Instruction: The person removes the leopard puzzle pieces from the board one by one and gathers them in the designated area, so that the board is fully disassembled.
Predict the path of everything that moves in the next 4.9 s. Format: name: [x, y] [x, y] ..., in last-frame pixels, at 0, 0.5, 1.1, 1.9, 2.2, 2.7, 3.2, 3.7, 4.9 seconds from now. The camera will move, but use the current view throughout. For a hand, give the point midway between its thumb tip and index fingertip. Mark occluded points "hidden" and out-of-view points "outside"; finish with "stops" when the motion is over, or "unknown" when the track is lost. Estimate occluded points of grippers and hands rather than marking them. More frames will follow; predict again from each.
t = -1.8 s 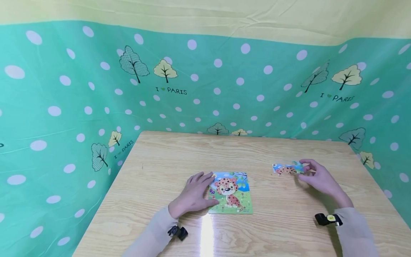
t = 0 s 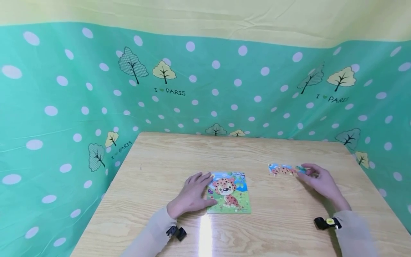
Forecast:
right hand: [299, 170] [283, 168] [264, 175] [228, 187] [216, 190] [213, 194] [213, 194] stops

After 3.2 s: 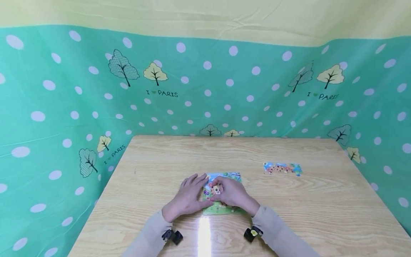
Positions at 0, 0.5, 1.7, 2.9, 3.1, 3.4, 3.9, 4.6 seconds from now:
leopard cheek edge puzzle piece: [210, 191] [211, 191] [213, 190] [214, 188] [215, 187] [221, 186] [229, 185] [240, 185]
right hand: [209, 195] [209, 194] [210, 193] [215, 188] [217, 187] [222, 183] [230, 182] [242, 181]

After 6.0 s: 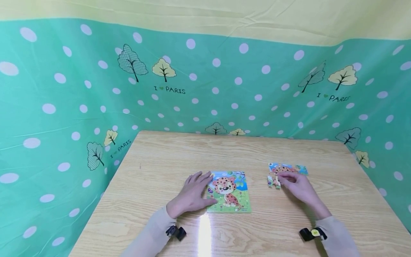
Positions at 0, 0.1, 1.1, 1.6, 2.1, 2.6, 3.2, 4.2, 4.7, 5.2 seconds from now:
right hand: [277, 178] [278, 178] [278, 181] [277, 180] [268, 178] [251, 181] [237, 187] [224, 191] stops

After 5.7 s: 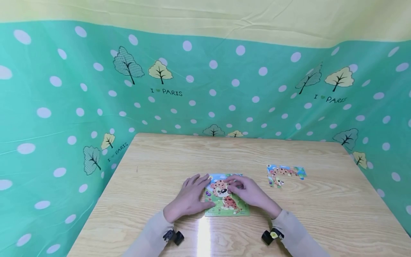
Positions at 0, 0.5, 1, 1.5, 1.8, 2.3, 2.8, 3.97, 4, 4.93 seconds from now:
leopard face center puzzle piece: [225, 191] [228, 188] [233, 188] [239, 187] [247, 185] [258, 184] [272, 184] [290, 185] stops
right hand: [224, 186] [230, 185] [235, 185] [242, 185] [249, 182] [261, 180] [274, 180] [294, 182] stops

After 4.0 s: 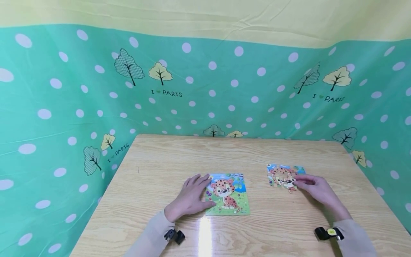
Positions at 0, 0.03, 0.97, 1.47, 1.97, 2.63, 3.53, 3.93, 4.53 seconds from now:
right hand: [294, 181] [294, 181] [292, 179] [287, 177] [273, 177] [248, 184] [237, 199] stops

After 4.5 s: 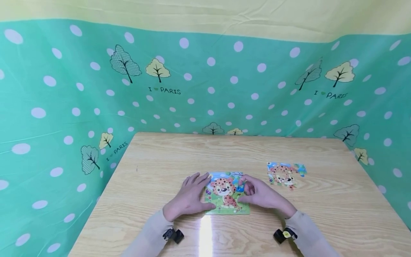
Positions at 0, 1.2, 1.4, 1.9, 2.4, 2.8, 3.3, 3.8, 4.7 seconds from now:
blue-green edge puzzle piece: [240, 188] [247, 185] [251, 185] [265, 183] [280, 182] [293, 182] [304, 181] [306, 183] [302, 181]
right hand: [237, 196] [251, 181] [254, 181] [268, 177] [283, 175] [297, 176] [310, 176] [312, 177] [299, 175]

